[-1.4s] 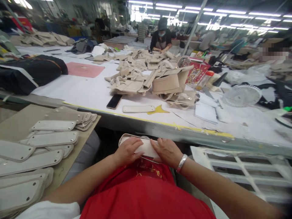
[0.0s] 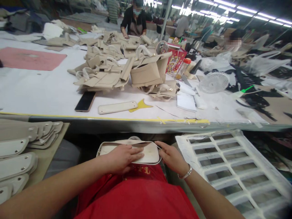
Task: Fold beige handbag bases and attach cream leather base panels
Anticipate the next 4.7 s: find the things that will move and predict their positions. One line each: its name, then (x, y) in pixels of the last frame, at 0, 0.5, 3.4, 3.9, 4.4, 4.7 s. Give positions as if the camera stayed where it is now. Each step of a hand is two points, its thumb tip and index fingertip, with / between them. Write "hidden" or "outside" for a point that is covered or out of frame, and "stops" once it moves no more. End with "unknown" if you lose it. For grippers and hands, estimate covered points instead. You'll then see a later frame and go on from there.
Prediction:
left hand: (133, 168)/(145, 155) (134, 166)/(144, 155) (99, 152)/(92, 158) (101, 150)/(96, 158) (100, 150)/(98, 155) (101, 146)/(97, 157)

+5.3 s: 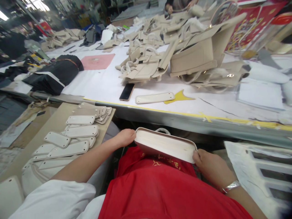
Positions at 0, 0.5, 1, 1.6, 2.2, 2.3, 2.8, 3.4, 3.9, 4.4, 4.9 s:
beige handbag: (165, 145) (165, 146) (165, 145) (165, 146) (162, 145) (160, 144) (158, 143) (159, 143) (160, 143) (162, 146) (162, 145)
left hand: (135, 133)/(134, 139) (136, 129)/(134, 140) (137, 134)/(135, 136) (138, 131)/(135, 139) (140, 135)/(132, 137) (143, 135)/(138, 137) (182, 161)/(187, 158) (182, 164)/(187, 157) (187, 174)/(191, 158) (139, 134)/(133, 136) (163, 138)/(167, 131)
right hand: (196, 155)/(198, 160) (198, 161)/(197, 161) (197, 159)/(199, 161) (199, 161)/(197, 160) (194, 155)/(198, 161) (196, 153)/(199, 160) (195, 152)/(198, 160) (198, 151)/(197, 159) (187, 151)/(197, 160) (185, 150)/(196, 159) (190, 147)/(190, 139)

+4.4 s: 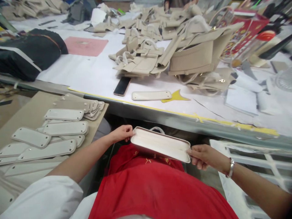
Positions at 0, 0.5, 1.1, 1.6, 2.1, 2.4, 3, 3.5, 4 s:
beige handbag: (161, 145) (156, 142) (156, 145) (157, 148) (159, 148) (159, 147) (157, 142) (155, 139) (155, 140)
left hand: (136, 133)/(129, 134) (162, 138)/(166, 130) (171, 143)/(175, 145) (167, 141)/(172, 143) (147, 133)/(154, 135) (136, 131)/(145, 132) (152, 147)/(156, 138) (157, 155)/(158, 154) (161, 154)/(160, 153)
right hand: (182, 149)/(192, 157) (188, 146)/(187, 138) (186, 147)/(183, 146) (176, 140)/(181, 140) (159, 136)/(164, 134) (146, 132)/(152, 130) (179, 149)/(180, 147) (182, 165)/(178, 162) (179, 160)/(178, 161)

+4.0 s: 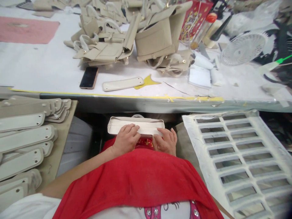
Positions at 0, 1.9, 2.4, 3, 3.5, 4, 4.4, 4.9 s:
yellow plastic scraper tool: (148, 82) (148, 82) (148, 82) (148, 82) (152, 80) (158, 91) (161, 94) (180, 120)
left hand: (138, 136)/(138, 136) (120, 131)/(118, 131) (114, 132)/(115, 134) (131, 96)/(132, 93) (151, 84)/(146, 78) (154, 95)/(154, 88) (158, 102)/(159, 93) (165, 120)/(164, 123)
right hand: (154, 137)/(154, 138) (124, 131)/(120, 140) (119, 139)/(114, 134) (150, 109)/(145, 119) (165, 98)/(162, 105) (166, 92)/(157, 101) (166, 94)/(158, 101) (181, 117)/(177, 114)

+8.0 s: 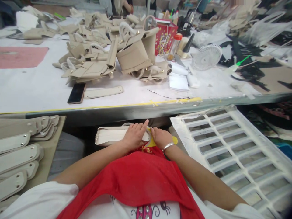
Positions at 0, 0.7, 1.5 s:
yellow plastic scraper tool: (152, 139) (147, 133) (159, 121)
left hand: (146, 140)/(148, 121) (139, 142)/(139, 118) (146, 144)/(145, 125)
right hand: (151, 129)/(154, 133) (145, 124)/(148, 126) (161, 109)/(152, 118)

